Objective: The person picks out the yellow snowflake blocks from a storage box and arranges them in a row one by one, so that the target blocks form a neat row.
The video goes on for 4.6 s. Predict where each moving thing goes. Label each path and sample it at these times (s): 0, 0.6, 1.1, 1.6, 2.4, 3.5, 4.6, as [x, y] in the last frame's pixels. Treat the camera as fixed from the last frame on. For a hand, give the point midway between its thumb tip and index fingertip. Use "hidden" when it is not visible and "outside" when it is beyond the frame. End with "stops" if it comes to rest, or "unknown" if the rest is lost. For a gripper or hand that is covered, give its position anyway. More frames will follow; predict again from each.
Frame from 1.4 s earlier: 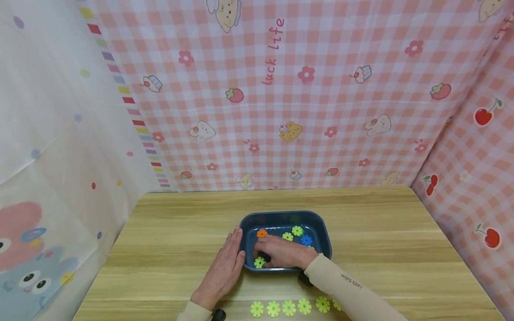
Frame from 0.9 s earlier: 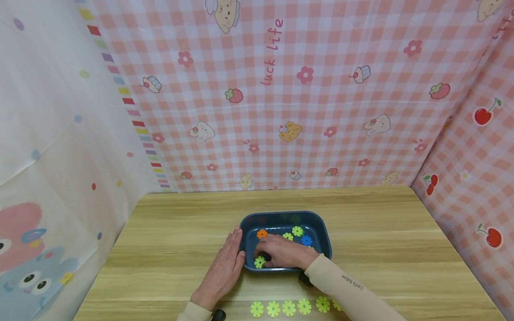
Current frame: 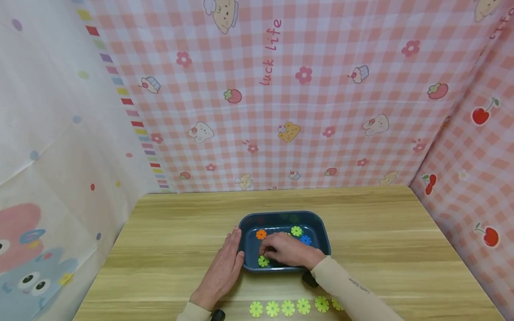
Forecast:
yellow snowflake block: [263, 261] [272, 252] [283, 248] [296, 251] [320, 261] [348, 284] [356, 299]
right hand: [259, 251] [270, 243] [280, 239] [293, 241] [315, 251] [341, 271] [347, 285]

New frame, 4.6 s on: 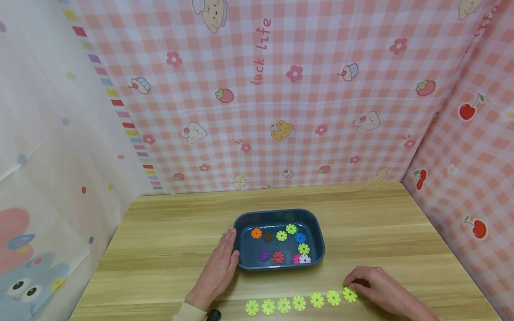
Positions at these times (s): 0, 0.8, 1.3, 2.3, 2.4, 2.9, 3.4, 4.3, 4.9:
right hand: [341, 281] [342, 283] [340, 274] [300, 237] [296, 235] [282, 233] [278, 233] [276, 236] [277, 237]

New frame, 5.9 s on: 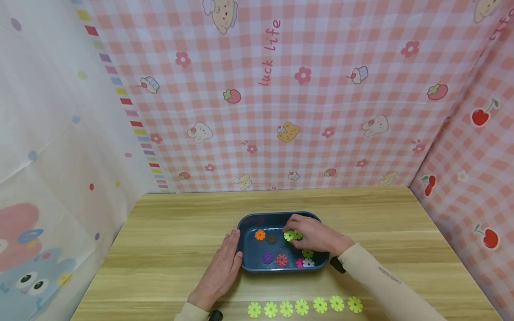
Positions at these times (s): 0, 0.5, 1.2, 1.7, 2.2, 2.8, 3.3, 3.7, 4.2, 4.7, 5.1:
yellow snowflake block: [289, 235] [296, 232] [310, 234] [326, 241] [343, 253] [358, 270] [367, 286] [373, 295] [373, 300] stops
right hand: [284, 234] [291, 232] [304, 233] [319, 239] [335, 251] [350, 268] [358, 282] [361, 292] [360, 297] stops

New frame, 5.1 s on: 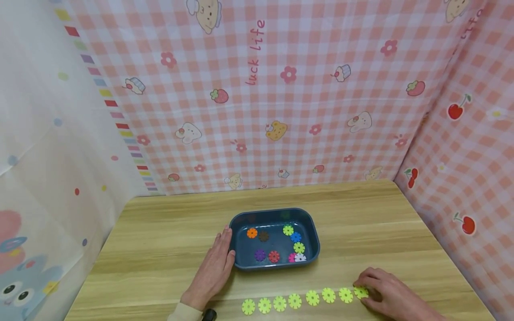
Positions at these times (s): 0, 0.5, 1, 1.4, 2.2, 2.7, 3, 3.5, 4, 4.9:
yellow snowflake block: [288, 230] [288, 230] [288, 230] [288, 230] [288, 230] [288, 230] [288, 230] [286, 232] [281, 238] [281, 237]
right hand: [349, 289] [348, 288] [345, 271] [331, 247] [294, 230] [282, 229] [278, 230] [277, 230] [274, 235] [276, 235]

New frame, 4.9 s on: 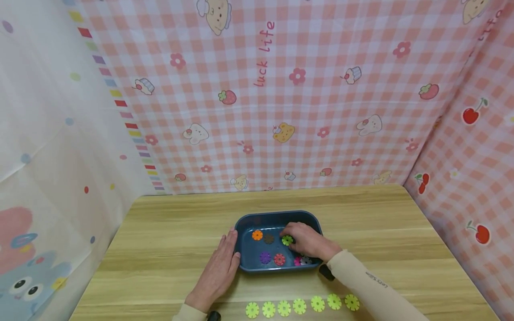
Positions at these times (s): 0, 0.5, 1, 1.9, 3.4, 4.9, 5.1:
yellow snowflake block: [287, 240] [288, 242] [285, 241] [294, 237] [343, 261] [384, 290] [386, 293]
right hand: [281, 238] [282, 239] [280, 239] [288, 237] [334, 257] [374, 285] [375, 289]

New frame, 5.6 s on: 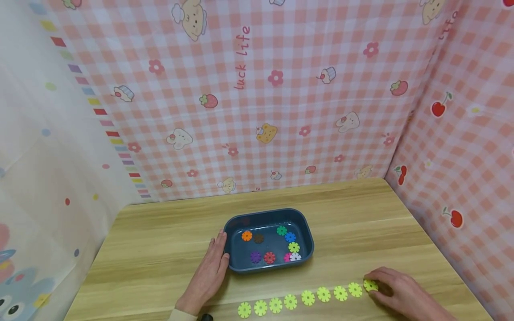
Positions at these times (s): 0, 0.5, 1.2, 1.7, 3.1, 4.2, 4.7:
yellow snowflake block: [294, 247] [294, 247] [294, 247] [294, 247] [293, 247] [275, 247] [275, 247]
right hand: [359, 281] [360, 284] [350, 266] [321, 250] [286, 245] [272, 248] [271, 243]

